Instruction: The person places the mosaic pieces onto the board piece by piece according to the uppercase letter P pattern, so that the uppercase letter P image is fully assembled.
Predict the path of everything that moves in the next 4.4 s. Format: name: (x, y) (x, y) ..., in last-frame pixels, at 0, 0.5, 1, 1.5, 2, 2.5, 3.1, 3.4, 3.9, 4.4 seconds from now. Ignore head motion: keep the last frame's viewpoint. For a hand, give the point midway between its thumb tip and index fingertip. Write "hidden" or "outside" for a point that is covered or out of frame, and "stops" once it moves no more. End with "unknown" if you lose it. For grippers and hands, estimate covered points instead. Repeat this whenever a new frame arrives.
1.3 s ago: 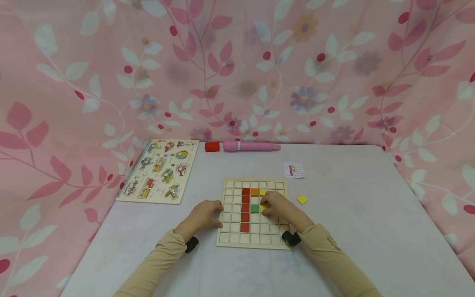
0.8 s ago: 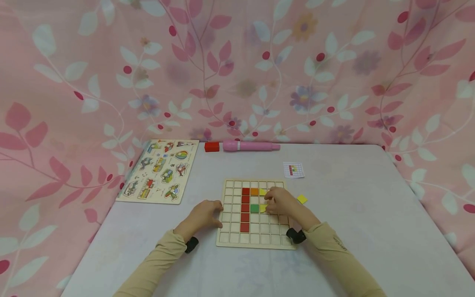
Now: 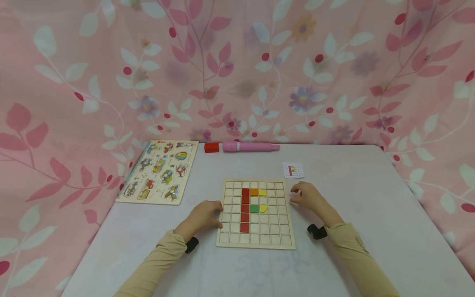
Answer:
yellow square mosaic tile: (301, 199) (301, 199) (302, 199) (300, 198) (290, 194) (276, 195) (267, 200) stops
right hand: (290, 197) (299, 198) (301, 201) (298, 200) (287, 196) (272, 197) (263, 202) stops

